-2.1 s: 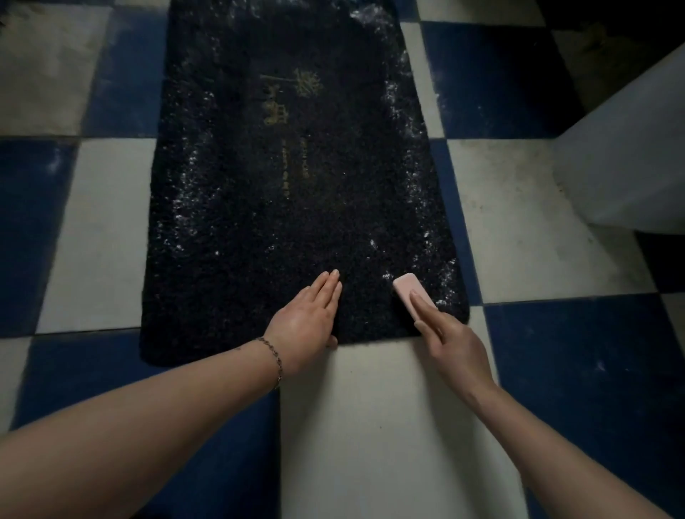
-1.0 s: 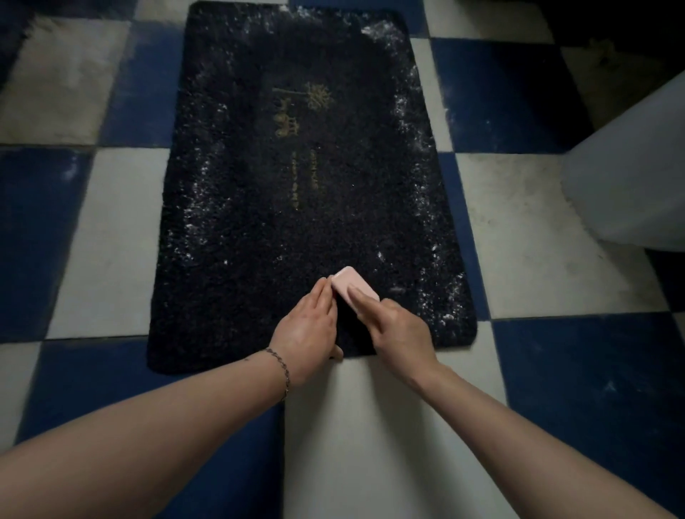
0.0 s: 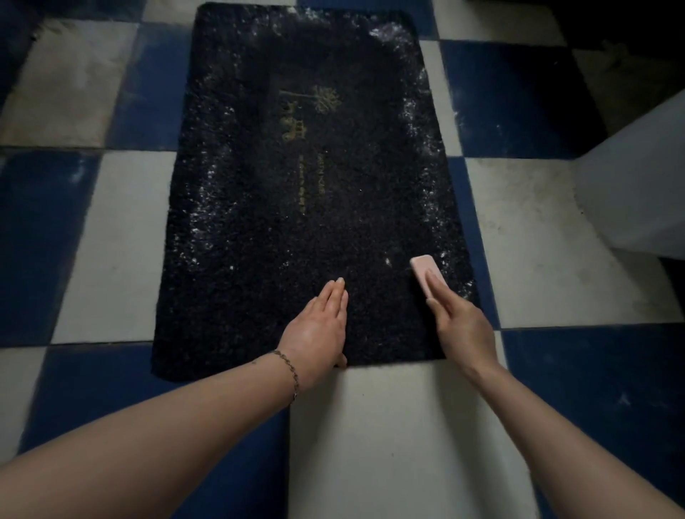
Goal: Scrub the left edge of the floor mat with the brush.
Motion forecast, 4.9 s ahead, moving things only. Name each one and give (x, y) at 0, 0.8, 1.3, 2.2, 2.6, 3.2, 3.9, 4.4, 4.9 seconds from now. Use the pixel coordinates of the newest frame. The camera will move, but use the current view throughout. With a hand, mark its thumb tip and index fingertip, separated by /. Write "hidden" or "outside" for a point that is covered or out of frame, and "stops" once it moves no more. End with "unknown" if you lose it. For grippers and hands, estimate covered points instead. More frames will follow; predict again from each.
pink scrub brush: (428, 276) (410, 263) (417, 268) (433, 339) (367, 348) (438, 335) (457, 324) (445, 318) (419, 302)
left hand: (349, 351)/(341, 286) (346, 349)/(343, 286) (345, 353)/(342, 285) (351, 354)/(345, 282) (340, 337)/(350, 277) (397, 345)/(380, 287) (405, 344)/(380, 294) (404, 345)/(376, 293) (406, 337)/(384, 289)
right hand: (429, 299)/(426, 272) (409, 284)/(405, 258) (420, 289)/(415, 262) (434, 369)/(432, 335) (373, 372)/(353, 347) (436, 365)/(436, 331) (453, 356)/(456, 322) (446, 346)/(444, 314) (425, 326)/(418, 296)

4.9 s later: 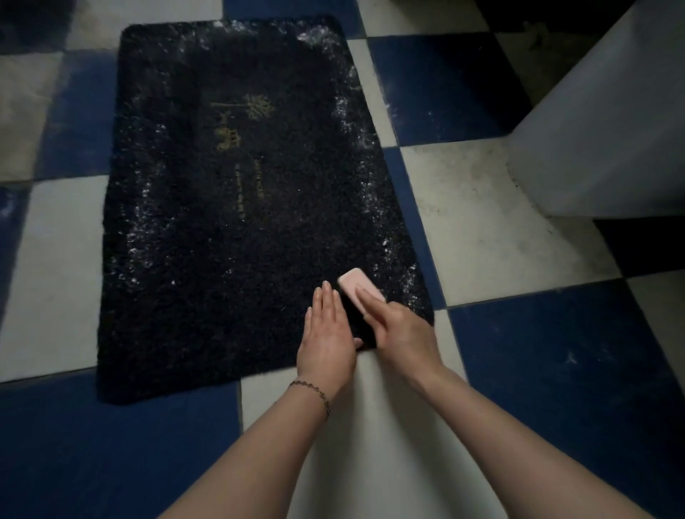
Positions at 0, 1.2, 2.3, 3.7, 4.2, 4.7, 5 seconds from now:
pink scrub brush: (361, 291) (366, 295) (392, 273) (391, 307) (375, 314) (422, 310) (378, 304)
left hand: (355, 327)/(328, 283) (358, 329)/(330, 274) (366, 333)/(330, 274) (368, 329)/(341, 282) (354, 322)/(349, 288) (376, 336)/(348, 285) (363, 327)/(347, 285)
right hand: (369, 313)/(358, 285) (369, 318)/(361, 289) (395, 294)/(388, 267) (397, 333)/(390, 300) (378, 341)/(372, 307) (426, 339)/(420, 305) (383, 330)/(372, 298)

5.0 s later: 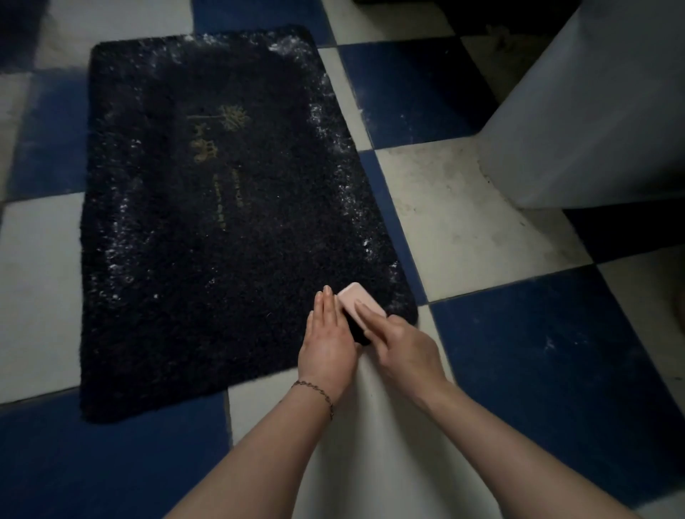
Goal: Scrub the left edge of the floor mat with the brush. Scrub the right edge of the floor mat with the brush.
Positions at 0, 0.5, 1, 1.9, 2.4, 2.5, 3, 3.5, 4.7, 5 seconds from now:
pink scrub brush: (361, 305) (397, 302) (304, 323) (331, 324) (302, 310) (314, 306) (347, 300) (378, 295) (329, 224) (348, 254)
black floor mat with gold print: (228, 189) (228, 189) (196, 186) (189, 187) (189, 187) (189, 187) (189, 187) (189, 187) (187, 186) (207, 182)
left hand: (348, 328)/(330, 289) (351, 333)/(326, 288) (281, 337)/(264, 297) (310, 345)/(262, 308) (315, 340)/(288, 302) (316, 340)/(282, 302) (319, 345)/(280, 303) (322, 344)/(280, 303) (328, 343)/(306, 291) (308, 360)/(298, 307)
right hand: (366, 330)/(354, 299) (401, 331)/(395, 299) (310, 347)/(295, 317) (353, 353)/(327, 319) (313, 335)/(295, 309) (330, 330)/(308, 304) (353, 327)/(341, 298) (387, 317)/(374, 289) (339, 234)/(323, 219) (356, 270)/(340, 250)

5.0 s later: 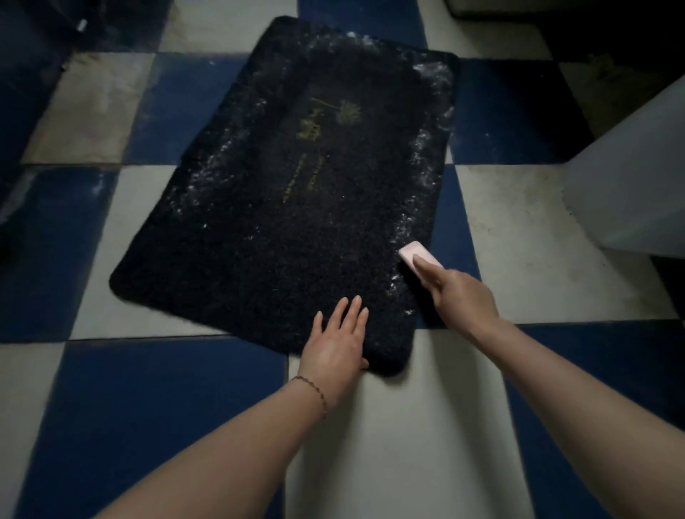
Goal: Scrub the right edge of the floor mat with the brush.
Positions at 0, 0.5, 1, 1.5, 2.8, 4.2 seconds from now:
pink scrub brush: (421, 261) (393, 303) (310, 359) (373, 321) (359, 314) (336, 352)
black floor mat with gold print: (305, 171) (354, 180) (301, 195) stops
left hand: (365, 355)/(363, 303) (279, 327)/(311, 307) (310, 369)/(297, 310) (314, 369)/(295, 310) (313, 370)/(297, 309) (311, 375)/(298, 311)
right hand: (426, 278)/(413, 256) (395, 322)/(390, 293) (327, 388)/(303, 356) (385, 351)/(370, 317) (379, 343)/(356, 309) (366, 380)/(333, 350)

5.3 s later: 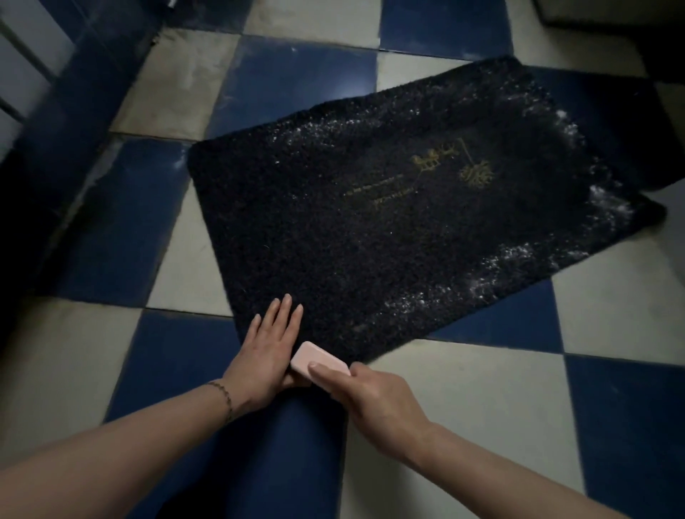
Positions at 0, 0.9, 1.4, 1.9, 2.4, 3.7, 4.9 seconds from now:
pink scrub brush: (318, 365) (350, 341) (318, 361) (379, 319) (387, 318) (361, 334) (369, 331)
left hand: (309, 372)/(291, 301) (313, 386)/(294, 300) (312, 388)/(292, 300) (314, 386)/(294, 298) (336, 362)/(323, 286) (352, 365)/(341, 282) (351, 367)/(343, 292)
right hand: (332, 390)/(310, 364) (375, 368)/(346, 337) (334, 377)/(308, 353) (387, 342)/(373, 312) (400, 346)/(382, 313) (380, 360)/(357, 332) (382, 361)/(364, 331)

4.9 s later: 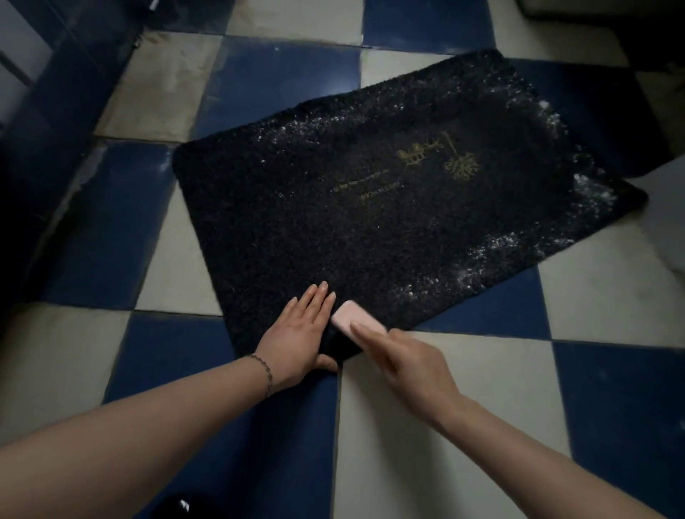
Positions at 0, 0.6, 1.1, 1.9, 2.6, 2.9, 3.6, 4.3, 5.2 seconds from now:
pink scrub brush: (358, 323) (397, 295) (343, 339) (393, 311) (408, 308) (391, 308) (386, 305) (389, 324) (356, 330)
black floor mat with gold print: (375, 188) (375, 188) (364, 208) (362, 207) (362, 207) (362, 207) (362, 207) (362, 207) (346, 213)
left hand: (341, 360)/(332, 286) (345, 348)/(328, 282) (324, 365)/(308, 292) (323, 366)/(307, 294) (324, 365)/(308, 294) (324, 366)/(309, 293) (324, 365)/(309, 295) (326, 364)/(309, 290) (319, 366)/(308, 294)
right hand: (371, 352)/(353, 323) (400, 321)/(390, 291) (365, 365)/(339, 337) (404, 340)/(386, 307) (417, 335)/(402, 303) (401, 337)/(386, 306) (394, 338)/(381, 306) (398, 357)/(384, 321) (364, 354)/(348, 325)

